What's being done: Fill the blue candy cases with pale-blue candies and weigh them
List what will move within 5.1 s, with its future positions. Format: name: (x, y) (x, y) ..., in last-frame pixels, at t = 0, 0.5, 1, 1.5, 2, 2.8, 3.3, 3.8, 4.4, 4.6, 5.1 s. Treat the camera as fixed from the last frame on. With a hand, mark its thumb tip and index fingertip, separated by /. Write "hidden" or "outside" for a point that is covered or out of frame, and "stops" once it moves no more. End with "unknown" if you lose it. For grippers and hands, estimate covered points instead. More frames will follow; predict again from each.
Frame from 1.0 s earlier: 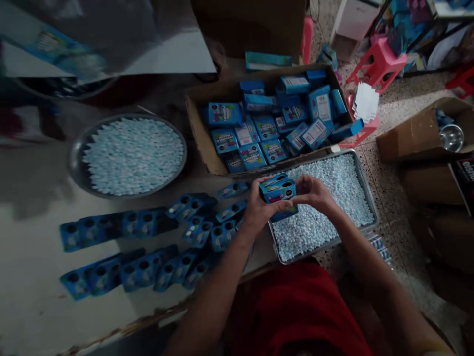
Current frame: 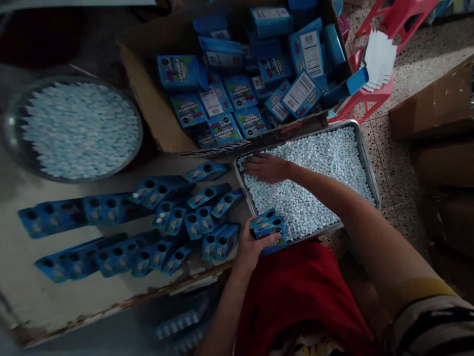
blue candy case: (264, 220) (278, 209) (261, 217) (275, 202) (290, 195) (295, 189) (297, 189) (291, 186) (275, 178) (293, 176) (299, 184)
blue candy case: (270, 231) (280, 222) (264, 230) (278, 213) (292, 207) (297, 199) (299, 199) (294, 196) (275, 188) (291, 185) (301, 197)
left hand: (281, 235)/(264, 218) (289, 218)/(274, 202) (273, 232)/(262, 208) (281, 215)/(274, 193) (295, 207)/(287, 188) (302, 207)/(292, 184) (307, 206)/(298, 182) (305, 202)/(293, 179) (284, 201)/(275, 175) (295, 197)/(291, 172) (306, 208)/(299, 179)
right hand: (257, 180)/(246, 173) (285, 182)/(283, 178) (290, 169)/(286, 160) (333, 186)/(333, 174) (324, 188)/(320, 178) (341, 177)/(333, 181) (350, 170)/(328, 175) (338, 183)/(316, 193) (327, 173)/(334, 164) (319, 168)/(319, 159) (334, 170)/(328, 170)

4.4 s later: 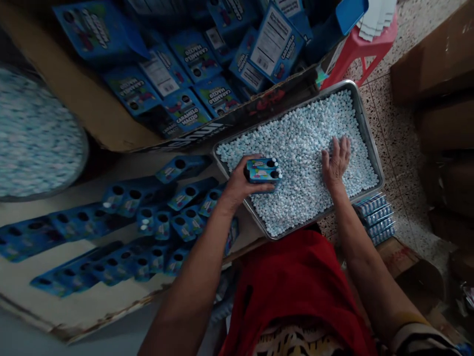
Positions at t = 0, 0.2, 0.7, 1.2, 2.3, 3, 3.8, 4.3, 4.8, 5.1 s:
blue candy case: (262, 164) (282, 160) (290, 169) (278, 170) (292, 163) (276, 173) (262, 171) (277, 152) (284, 170) (274, 174)
blue candy case: (264, 175) (282, 170) (294, 183) (283, 181) (291, 174) (283, 185) (269, 182) (277, 163) (288, 184) (280, 185)
left hand: (276, 189)/(262, 161) (288, 183)/(280, 154) (301, 195)/(289, 162) (295, 186)/(275, 162) (294, 189)/(293, 158) (294, 188)/(273, 166) (287, 186)/(262, 165) (282, 175)/(274, 149) (296, 195)/(283, 164) (290, 191)/(273, 168)
right hand: (322, 151)/(329, 140) (311, 146)/(311, 135) (329, 147)/(323, 147) (336, 141)/(314, 150) (311, 173)/(315, 156) (327, 157)/(314, 168) (301, 163)/(275, 176) (306, 134)/(306, 122) (330, 144)/(318, 155) (318, 145)/(302, 155)

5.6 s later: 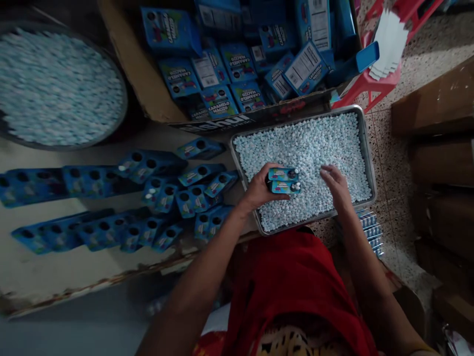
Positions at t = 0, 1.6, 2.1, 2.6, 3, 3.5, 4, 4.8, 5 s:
blue candy case: (283, 174) hidden hidden hidden outside stops
blue candy case: (285, 187) hidden hidden hidden outside stops
blue candy case: (280, 78) (280, 78) (284, 64) (276, 78) (265, 68) (253, 107) (274, 157) (278, 173) (275, 168)
blue candy case: (305, 68) (308, 88) (288, 99) (300, 61) (316, 111) (291, 96) (284, 161) (293, 177) (295, 181)
right hand: (323, 169)/(321, 167) (302, 93)/(321, 67) (285, 107)/(297, 79) (310, 45)/(316, 54) (329, 77)/(332, 86) (278, 90)/(274, 50) (275, 177)/(275, 138) (287, 183)/(295, 167) (293, 181)/(298, 168)

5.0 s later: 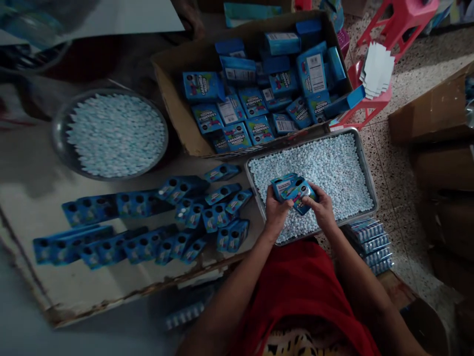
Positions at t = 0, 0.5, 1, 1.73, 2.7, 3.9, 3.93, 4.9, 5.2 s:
blue candy case: (285, 187) (279, 200) (291, 188) (265, 190) (298, 185) (292, 183) (290, 181) (306, 178) (296, 183)
blue candy case: (302, 196) (306, 193) (292, 196) (272, 199) (301, 196) (293, 194) (291, 192) (303, 187) (298, 194)
left hand: (292, 203)/(283, 187) (280, 199)/(280, 190) (288, 192)/(289, 181) (275, 195)/(267, 188) (308, 205)/(297, 181) (299, 202)/(290, 179) (297, 202)/(287, 179) (304, 198)/(306, 170) (303, 202)/(294, 179)
right hand: (301, 197)/(304, 184) (309, 189)/(304, 187) unknown

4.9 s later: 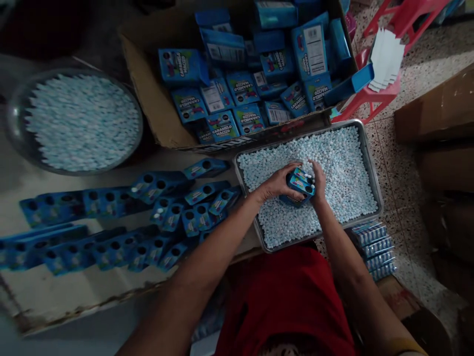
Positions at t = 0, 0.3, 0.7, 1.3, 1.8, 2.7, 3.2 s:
blue candy case: (302, 177) (289, 181) (285, 177) (285, 180) (291, 194) (285, 186) (284, 175)
blue candy case: (299, 187) (291, 194) (289, 188) (289, 191) (290, 205) (288, 197) (290, 186)
left hand: (300, 199)/(303, 167) (297, 205)/(288, 178) (295, 196)/(280, 176) (296, 194)/(279, 174) (292, 212)/(289, 188) (291, 207)/(282, 184) (300, 199)/(283, 174)
right hand: (312, 164)/(307, 163) (325, 164)/(320, 168) (332, 164)/(314, 170) (325, 175)/(294, 180) (316, 196)/(314, 185) (329, 170)/(307, 175) (349, 185)/(327, 184)

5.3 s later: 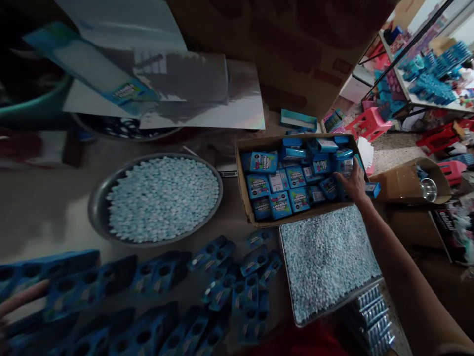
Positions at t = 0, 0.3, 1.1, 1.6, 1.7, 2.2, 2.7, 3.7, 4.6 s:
blue candy case: (259, 161) (259, 161) (298, 259) (316, 265) (316, 264) (316, 271) (310, 265) (335, 254) (327, 261)
blue candy case: (344, 162) (342, 163) (329, 251) (330, 265) (331, 265) (331, 265) (319, 255) (342, 245) (333, 252)
right hand: (337, 174)/(353, 161) (329, 177)/(350, 158) (333, 242)/(318, 246) (318, 287)/(319, 263) (320, 289)/(325, 253) (325, 286)/(324, 262) (344, 260)/(342, 247) (361, 243)/(352, 244) (371, 248)/(355, 253)

